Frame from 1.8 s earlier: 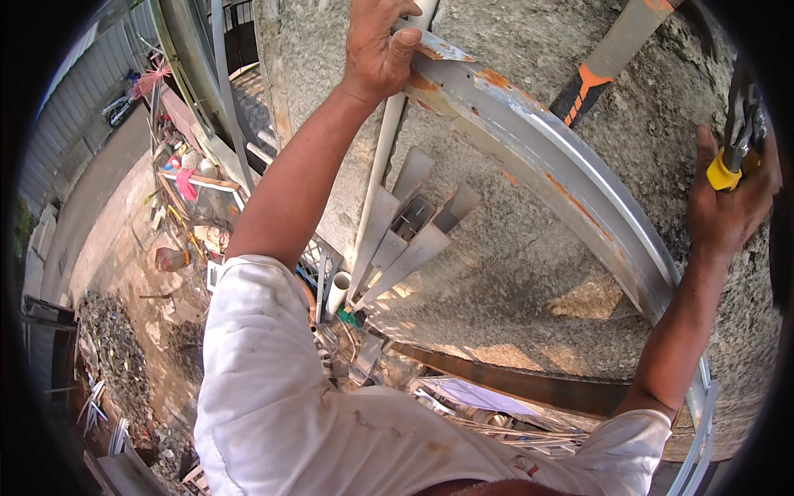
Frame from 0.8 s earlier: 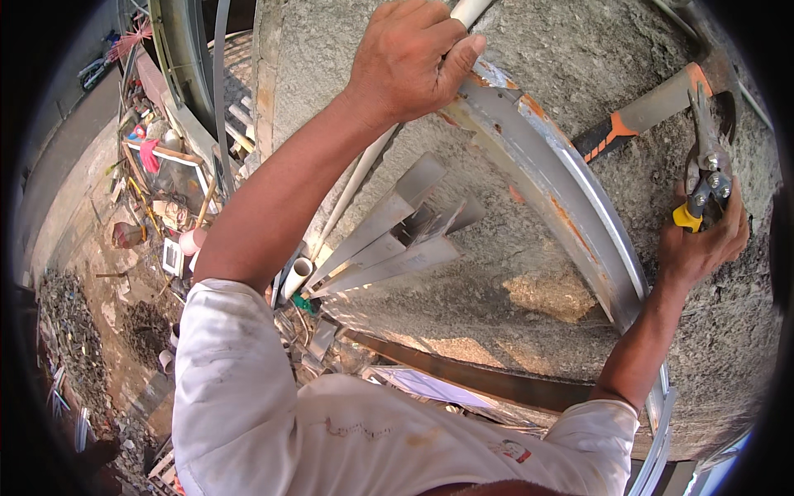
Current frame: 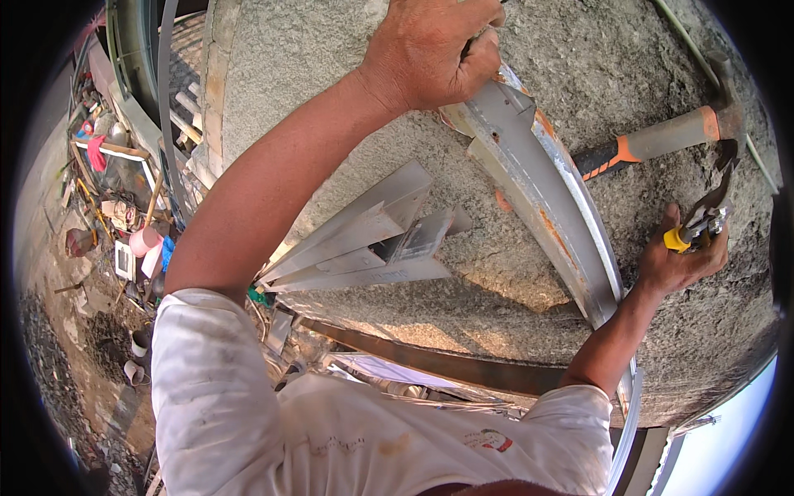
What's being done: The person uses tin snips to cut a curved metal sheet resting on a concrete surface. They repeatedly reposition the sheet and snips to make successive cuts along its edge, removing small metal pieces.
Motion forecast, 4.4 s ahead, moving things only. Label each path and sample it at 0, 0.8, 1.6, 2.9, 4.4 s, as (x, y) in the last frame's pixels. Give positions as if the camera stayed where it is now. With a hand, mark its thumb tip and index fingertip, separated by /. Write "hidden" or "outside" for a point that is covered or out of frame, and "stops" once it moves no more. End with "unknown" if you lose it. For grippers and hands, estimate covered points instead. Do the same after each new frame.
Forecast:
yellow and black tin snips: (697, 227) (690, 235) (641, 321) (366, 358) (343, 380)
left hand: (505, 31)/(495, 27) (483, 46)/(465, 41) (465, 37)/(464, 33) (335, 184)/(379, 170) (384, 188)/(384, 156)
right hand: (667, 198)/(720, 217) (666, 203)/(717, 215) (549, 345)/(625, 283) (362, 388)/(371, 354) (348, 407)/(347, 379)

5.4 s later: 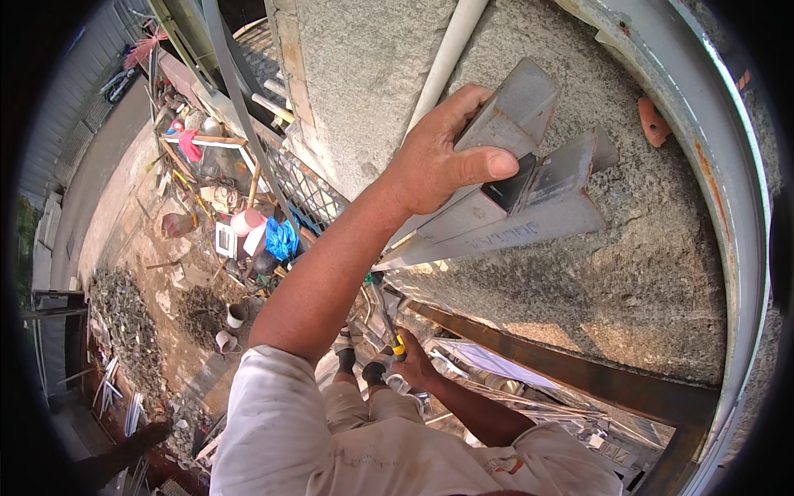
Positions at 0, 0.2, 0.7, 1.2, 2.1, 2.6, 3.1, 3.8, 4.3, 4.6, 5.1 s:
yellow and black tin snips: (391, 332) (359, 308) (345, 268) (447, 363) (533, 356) hidden hidden hidden hidden hidden hidden
left hand: (531, 160)/(508, 105) (510, 176)/(505, 115) (342, 221)/(319, 107) (432, 356)/(436, 304) (538, 346)/(533, 321) unknown
right hand: (392, 363)/(396, 327) (352, 331)/(357, 292) (340, 297)/(348, 251) (456, 383)/(455, 338) (564, 423)/(642, 365) unknown

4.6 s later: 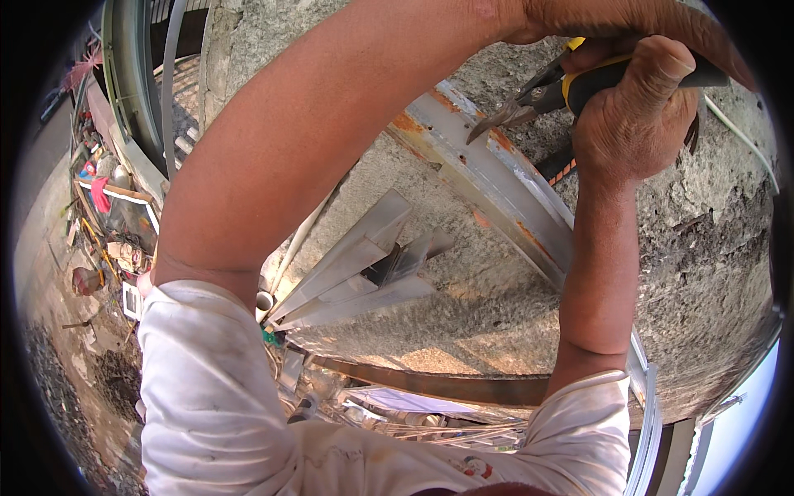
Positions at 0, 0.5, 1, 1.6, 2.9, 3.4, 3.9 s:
yellow and black tin snips: (561, 84) (570, 78) (560, 81) (567, 71) (566, 82) (568, 82) (556, 100)

